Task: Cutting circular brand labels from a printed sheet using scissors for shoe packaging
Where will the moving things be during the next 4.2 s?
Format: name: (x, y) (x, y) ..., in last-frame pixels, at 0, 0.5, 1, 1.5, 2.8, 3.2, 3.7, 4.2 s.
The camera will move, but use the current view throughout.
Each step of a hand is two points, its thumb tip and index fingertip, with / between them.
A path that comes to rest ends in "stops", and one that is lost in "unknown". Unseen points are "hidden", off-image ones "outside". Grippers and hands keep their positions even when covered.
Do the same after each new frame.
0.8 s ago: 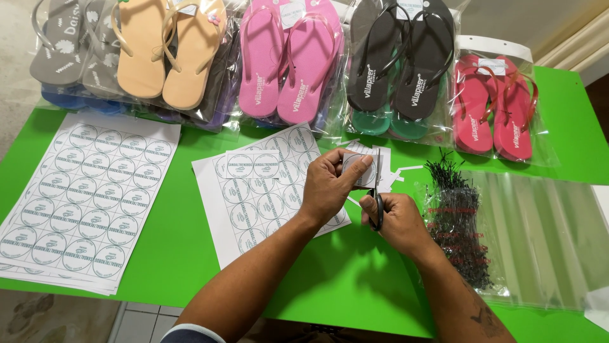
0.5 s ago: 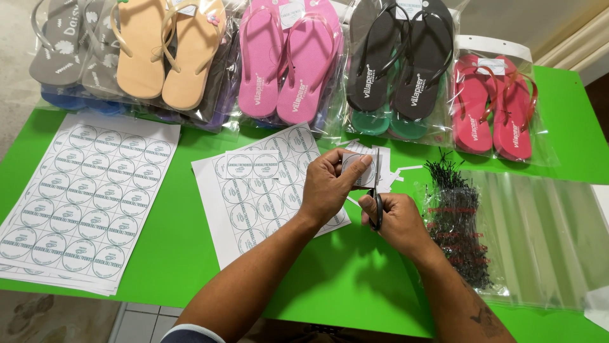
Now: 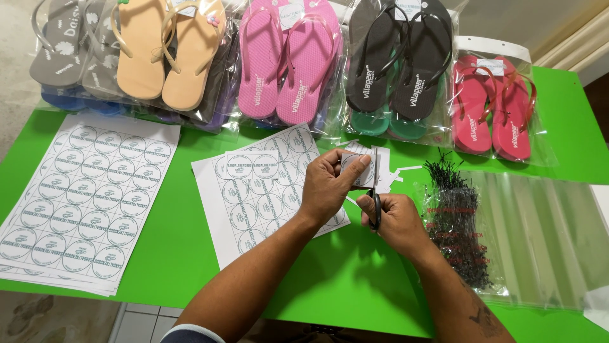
black-handled scissors: (375, 194) (389, 185) (424, 179) (429, 178) (401, 179) (401, 181) (424, 181) (423, 175)
single square paper label: (359, 170) (356, 171) (368, 169) (374, 171) (368, 165) stops
paper strip with two round labels: (251, 165) (251, 165) (251, 165) (251, 165) (256, 164) (257, 164) (289, 163) (364, 168)
left hand: (367, 158)/(363, 160) (368, 155)/(366, 156) (368, 156)/(363, 151) (362, 179)/(369, 174) (263, 175)/(254, 147) (261, 179)/(249, 155) (293, 172)/(295, 164) (344, 142)/(340, 139)
right hand: (357, 195)/(363, 223) (375, 175)/(367, 210) (380, 178)/(402, 169) (391, 170)/(413, 164) (369, 177)/(389, 172) (368, 176)/(388, 172) (386, 170)/(404, 164) (392, 174)/(410, 166)

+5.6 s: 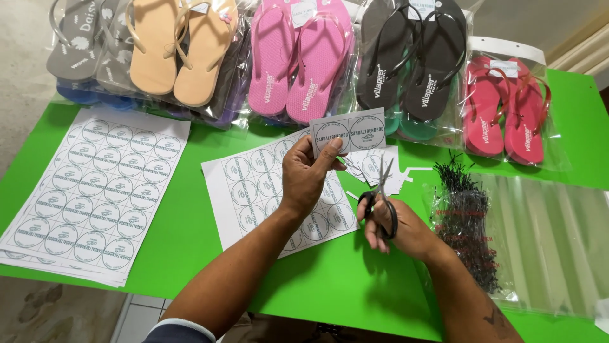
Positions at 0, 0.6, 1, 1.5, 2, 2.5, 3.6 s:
paper strip with two round labels: (348, 132) (374, 157) stops
left hand: (338, 140)/(338, 145) (360, 164)/(358, 168) (361, 163)/(358, 168) (360, 165)/(357, 170) (360, 165)/(358, 170) (359, 164)/(356, 169) (359, 160)/(357, 166)
right hand: (376, 198)/(359, 218) (361, 207)/(360, 227) (362, 205)/(363, 232) (361, 205)/(365, 232) stops

